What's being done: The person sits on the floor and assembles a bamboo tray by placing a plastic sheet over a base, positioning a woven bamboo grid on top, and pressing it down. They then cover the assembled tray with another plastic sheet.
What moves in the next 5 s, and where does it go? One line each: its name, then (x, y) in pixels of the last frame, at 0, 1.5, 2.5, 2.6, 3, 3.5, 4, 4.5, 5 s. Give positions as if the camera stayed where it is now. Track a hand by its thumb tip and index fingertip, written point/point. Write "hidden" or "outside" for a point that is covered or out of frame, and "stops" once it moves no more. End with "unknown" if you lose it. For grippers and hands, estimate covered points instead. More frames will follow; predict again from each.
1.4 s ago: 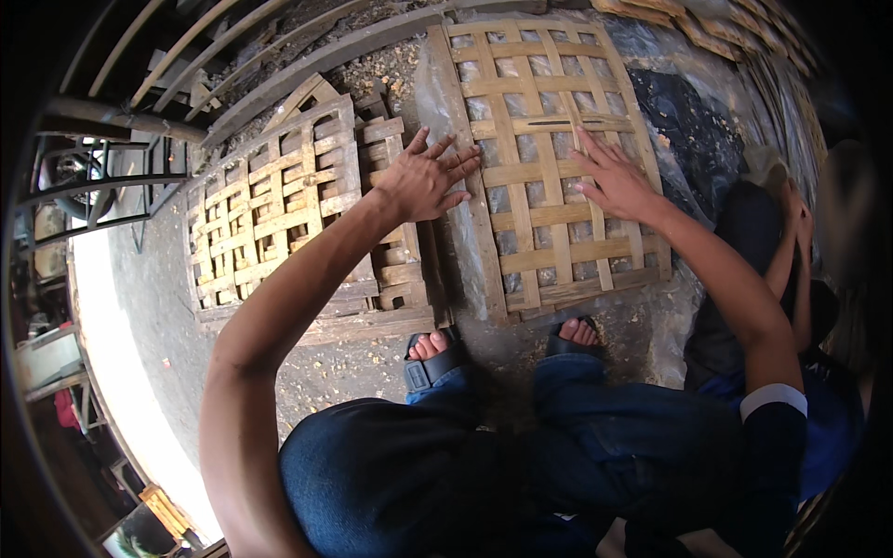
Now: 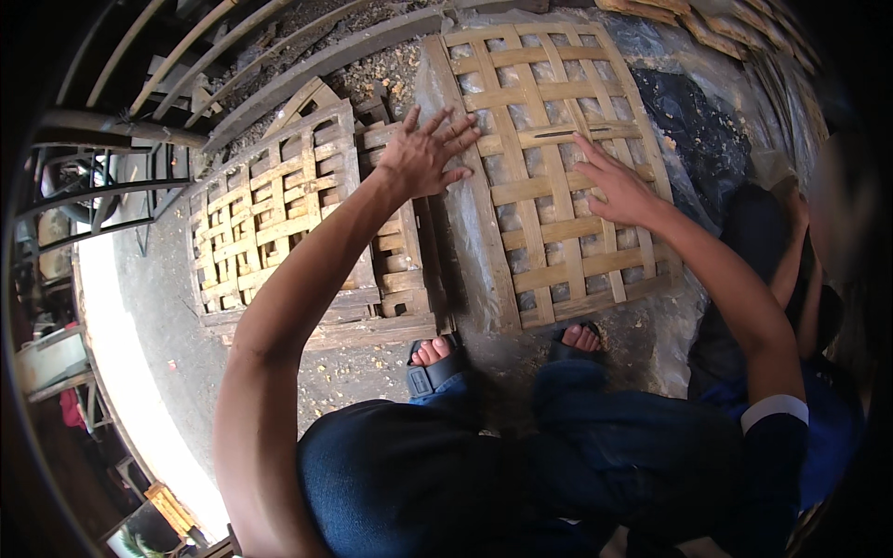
left hand: (463, 160)/(461, 119) (468, 192)/(477, 149) unknown

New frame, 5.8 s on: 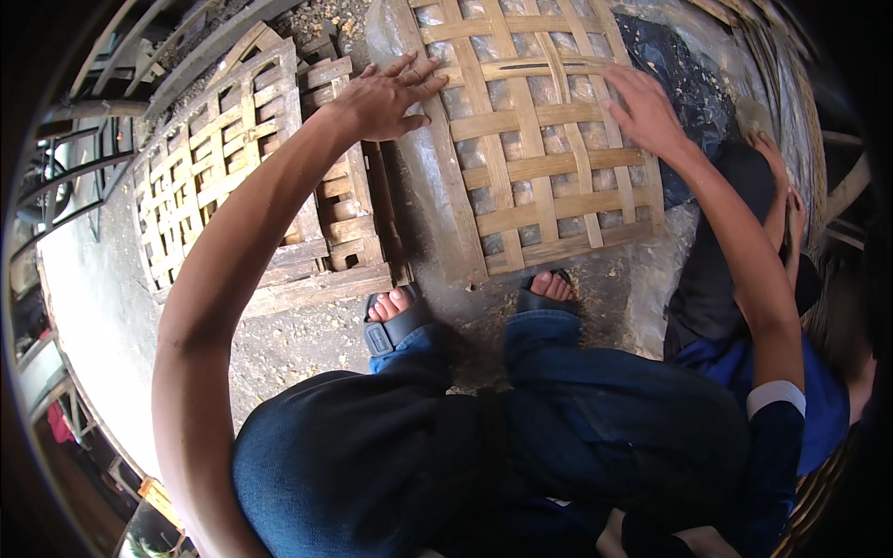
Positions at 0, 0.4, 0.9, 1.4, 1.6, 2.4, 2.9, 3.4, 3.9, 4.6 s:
left hand: (423, 118)/(443, 78) (423, 119)/(442, 77) (416, 128)/(442, 84) stops
right hand: (613, 102)/(604, 70) (512, 228)/(482, 208) (515, 222)/(498, 208) (517, 223)/(496, 209) (516, 224)/(495, 209) (512, 221)/(493, 210) (510, 220)/(491, 211) (520, 211)/(490, 195) (648, 87)/(658, 60) (623, 61)/(628, 48)

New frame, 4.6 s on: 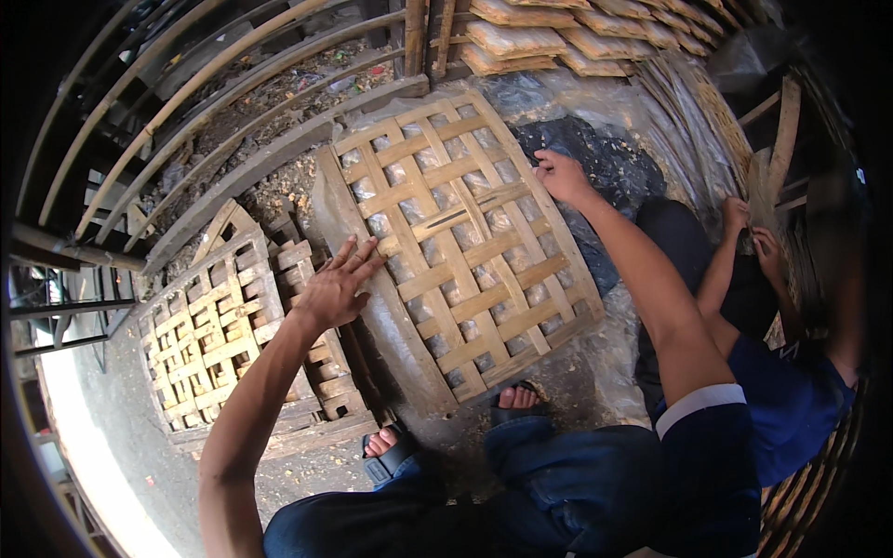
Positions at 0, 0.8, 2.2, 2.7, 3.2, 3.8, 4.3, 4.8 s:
right hand: (534, 172)/(537, 156) (538, 170)/(541, 167) (580, 180)/(576, 173) (538, 167)/(542, 160) (537, 163)/(534, 164) (505, 181)/(507, 177) (473, 283)/(448, 255) (532, 201)/(531, 167)

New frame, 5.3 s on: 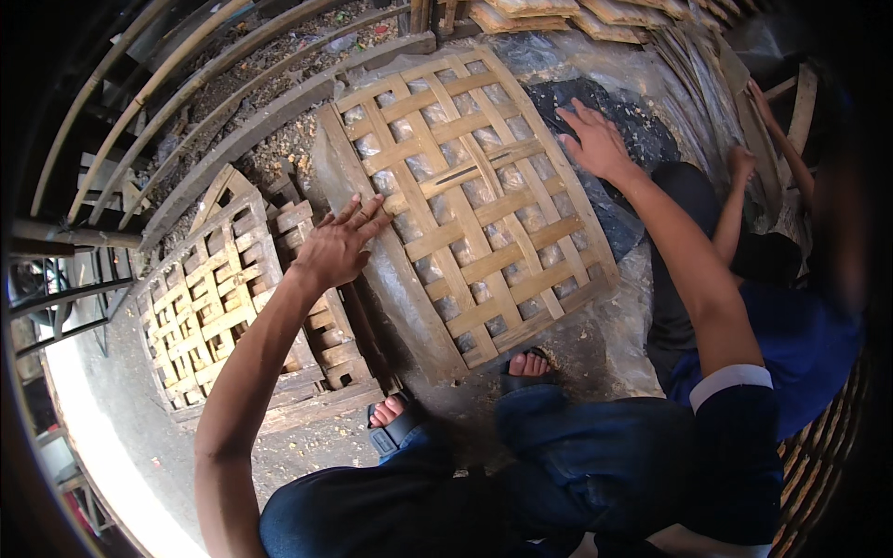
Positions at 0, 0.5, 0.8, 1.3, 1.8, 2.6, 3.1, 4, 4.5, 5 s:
clear plastic sheet: (614, 123) (614, 123) (614, 123) (621, 134) (613, 132) (619, 96) (640, 83) (666, 86) (613, 75) (509, 69)
left hand: (364, 254)/(390, 212) (365, 253)/(390, 210) (367, 255)/(389, 211) (364, 257)/(389, 213) (367, 256)/(388, 212) (363, 254)/(378, 207) (363, 230)/(371, 192) (365, 219)/(367, 192) (393, 205)/(390, 188) (452, 177)/(491, 225)
right hand: (569, 138)/(565, 110) (563, 152)/(558, 147) (598, 158)/(597, 143) (584, 164)/(588, 157) (605, 118)/(608, 117) (672, 51)/(678, 57) (709, 20)/(703, 21) unknown

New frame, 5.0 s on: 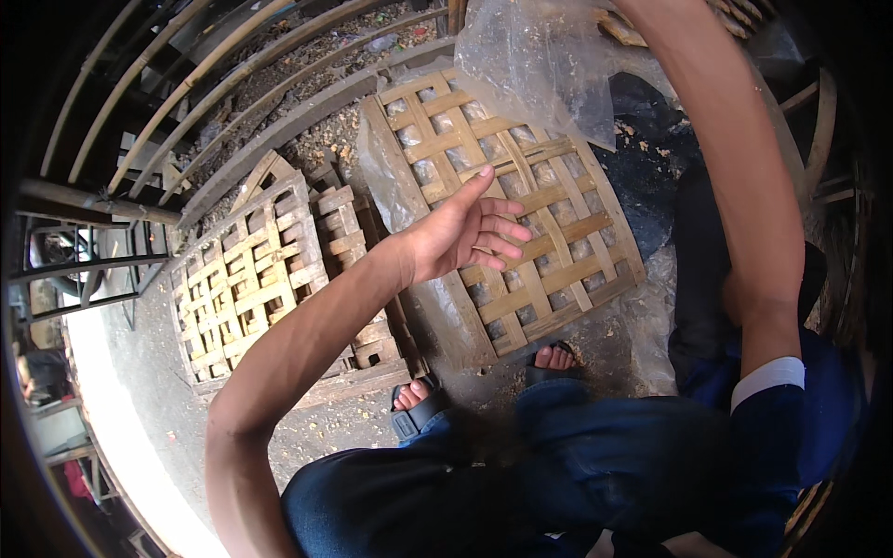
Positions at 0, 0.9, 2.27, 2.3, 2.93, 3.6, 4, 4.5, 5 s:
clear plastic sheet: (537, 67) (457, 171) (449, 231) (449, 231) (447, 231) (438, 223) stops
left hand: (486, 164)/(522, 214) (296, 151)/(298, 159) (288, 181)/(291, 186) (288, 182)/(292, 188) (289, 179)/(292, 184) (290, 175)/(293, 182) (292, 162)/(293, 169) (294, 165)/(294, 173) (284, 183)/(285, 187)

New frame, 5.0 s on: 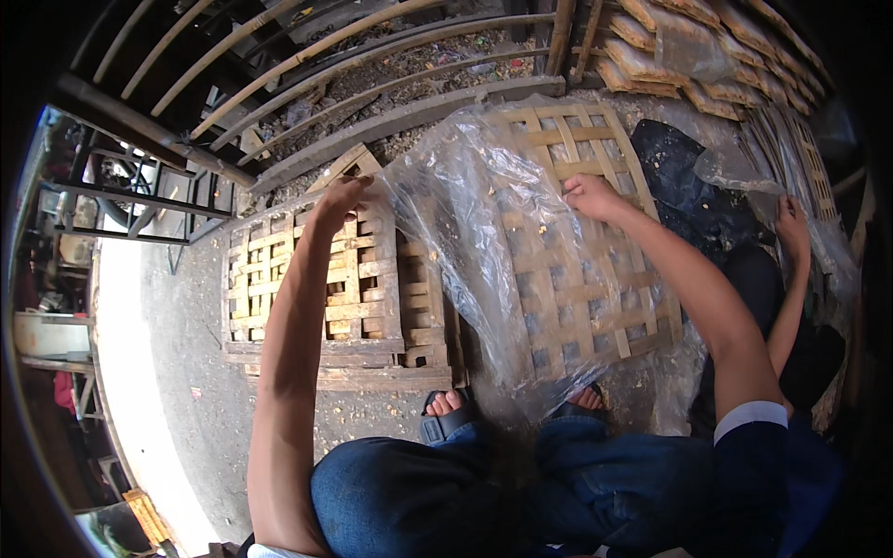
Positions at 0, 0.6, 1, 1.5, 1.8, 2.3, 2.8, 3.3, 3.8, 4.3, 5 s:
clear plastic sheet: (505, 248) (508, 255) (504, 250) (505, 254) (512, 257) (520, 256) (552, 268) (559, 271) (555, 263) (569, 249) (563, 252)
left hand: (372, 177)/(369, 181) (387, 189)/(386, 195) (375, 185)/(382, 189) (375, 179)/(382, 181) (350, 152)/(361, 168) (363, 174)/(360, 166) (396, 176)/(401, 169) (427, 171)/(433, 160) (424, 161)/(431, 158) (439, 128)/(445, 119) (440, 134)/(452, 134)
right hand: (564, 200)/(566, 188) (568, 205)/(568, 204) (557, 200)/(564, 209) (548, 205)/(556, 208) (543, 221)/(555, 226) (577, 213)/(579, 201) (650, 234)/(652, 232) (649, 218)/(651, 229) (634, 194)/(637, 202) (677, 173)/(671, 171) (639, 162)/(638, 185)

